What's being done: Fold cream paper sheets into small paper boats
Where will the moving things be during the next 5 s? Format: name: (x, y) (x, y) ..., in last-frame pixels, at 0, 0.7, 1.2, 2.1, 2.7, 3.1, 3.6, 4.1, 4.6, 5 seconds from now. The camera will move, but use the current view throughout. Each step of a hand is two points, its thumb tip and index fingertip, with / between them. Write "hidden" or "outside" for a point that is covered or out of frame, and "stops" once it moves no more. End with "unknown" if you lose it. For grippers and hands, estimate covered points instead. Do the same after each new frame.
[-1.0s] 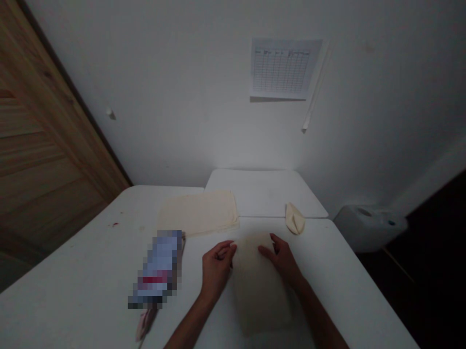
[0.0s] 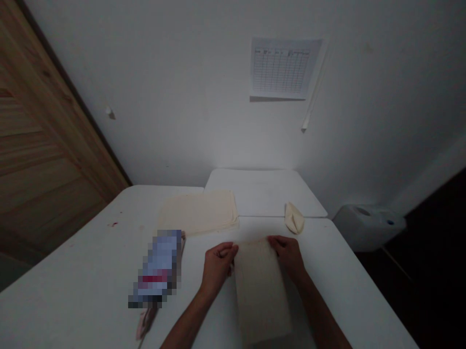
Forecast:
cream paper sheet: (261, 288) (260, 279) (262, 273) (252, 267) stops
left hand: (239, 246)/(238, 248) (244, 251)/(243, 259) (247, 256)/(245, 266) (239, 251)/(232, 265) (236, 268)/(230, 284) (237, 276)/(228, 293) (241, 279)/(227, 300) stops
right hand: (269, 238)/(265, 240) (274, 233)/(269, 237) (277, 233)/(273, 236) (271, 244)/(266, 241) (270, 258)/(267, 244) (271, 258)/(268, 249) (271, 256)/(268, 251) (272, 264)/(267, 259) (267, 267)/(264, 266) (267, 268)/(264, 263)

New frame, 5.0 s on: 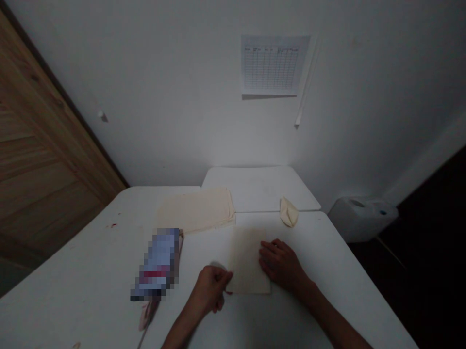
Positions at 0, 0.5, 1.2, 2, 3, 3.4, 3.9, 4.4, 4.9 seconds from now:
left hand: (238, 268)/(228, 291) (238, 268)/(229, 293) (237, 269)/(229, 293) (237, 275)/(226, 293) (237, 273)/(228, 295) (237, 274)/(228, 293) (234, 272)/(224, 292) (253, 320)/(261, 296) (266, 330)/(270, 291)
right hand: (263, 260)/(260, 255) (265, 257)/(262, 256) (268, 281)/(264, 256) (269, 270)/(265, 252) (267, 271)/(265, 242) (269, 273)/(266, 268) (272, 298)/(266, 264) (272, 296)/(266, 265) (278, 279)/(266, 272)

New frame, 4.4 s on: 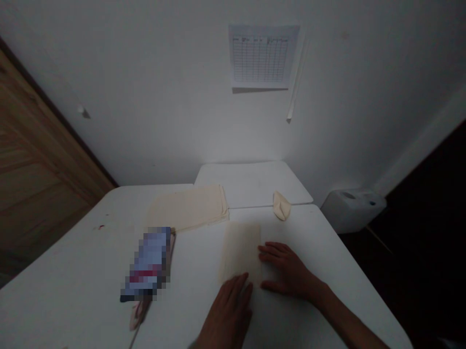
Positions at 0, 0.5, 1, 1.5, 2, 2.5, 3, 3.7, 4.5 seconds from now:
left hand: (247, 313)/(255, 289) (260, 321)/(263, 284) (259, 319)/(263, 287) (257, 319)/(258, 288) (242, 261)/(246, 255) (249, 248)/(245, 229) (246, 254)/(244, 232) (244, 252)/(236, 231) (232, 245)/(232, 227)
right hand: (265, 289)/(259, 259) (271, 272)/(259, 266) (270, 255)/(259, 249) (264, 233)/(259, 227) (254, 241)/(258, 225) (256, 240)/(255, 230) (256, 243)/(251, 228) (268, 292)/(261, 247) (257, 236)/(257, 226)

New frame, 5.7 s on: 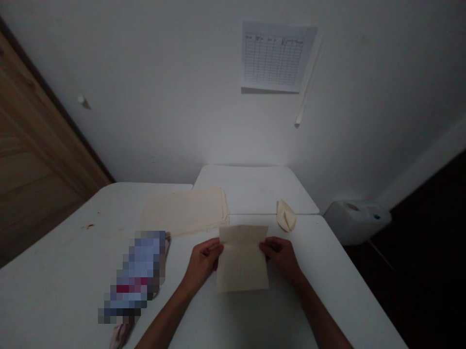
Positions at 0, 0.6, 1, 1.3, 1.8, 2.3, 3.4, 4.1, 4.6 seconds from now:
cream paper sheet: (242, 258) (246, 271) (246, 267) (250, 250) (248, 251) (258, 280) (258, 281) stops
left hand: (226, 247)/(228, 244) (226, 252)/(233, 255) (227, 246)/(230, 237) (234, 246)/(235, 250) (236, 247)/(236, 263) (245, 263)/(241, 280) (240, 255)/(239, 273) stops
right hand: (262, 245)/(260, 248) (265, 245)/(258, 244) (251, 258)/(248, 253) (257, 243)/(256, 236) (253, 247)/(254, 238) (256, 248)/(255, 239) (254, 250)/(254, 241) (257, 247)/(256, 243) (260, 244)/(260, 251)

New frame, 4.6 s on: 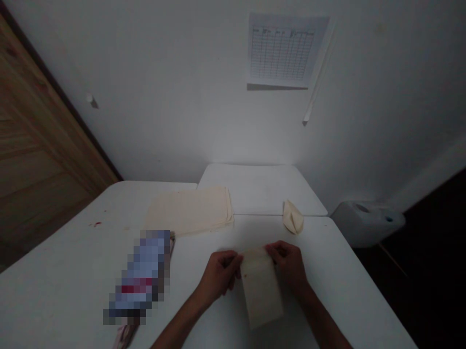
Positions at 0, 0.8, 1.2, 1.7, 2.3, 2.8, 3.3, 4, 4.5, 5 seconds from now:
cream paper sheet: (261, 286) (257, 272) (258, 274) (251, 276) stops
left hand: (244, 256)/(241, 273) (245, 258)/(241, 276) (248, 260)/(241, 280) (238, 263)/(233, 281) (235, 264)/(232, 282) (239, 264)/(231, 284) (242, 288)/(231, 316) (248, 318)/(265, 301) (237, 329)/(246, 304) (238, 315)/(244, 299)
right hand: (266, 246)/(266, 253) (267, 245)/(266, 252) (269, 242)/(266, 246) (263, 252)/(258, 250) (265, 273)/(260, 251) (270, 302)/(259, 253) (269, 302)/(259, 260) (271, 310)/(261, 265) (273, 309)/(261, 265) (272, 308)/(260, 276)

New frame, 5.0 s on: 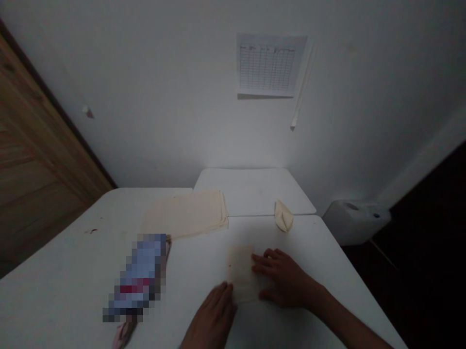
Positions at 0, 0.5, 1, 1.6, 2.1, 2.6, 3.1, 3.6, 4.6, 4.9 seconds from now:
left hand: (232, 310)/(238, 296) (234, 289)/(243, 283) (235, 287)/(248, 268) (237, 287)/(246, 264) (238, 289)/(240, 258) (234, 276)/(235, 254) (246, 276)/(248, 252) (227, 286)/(231, 260) (233, 259)/(236, 245) (227, 248)/(229, 239)
right hand: (264, 302)/(253, 274) (265, 308)/(251, 305) (271, 309)/(252, 293) (262, 281)/(250, 267) (255, 267)/(247, 251) (258, 297)/(248, 250) (260, 296)/(249, 249) (260, 297)/(249, 250) (258, 293)/(250, 245) (249, 271)/(247, 244)

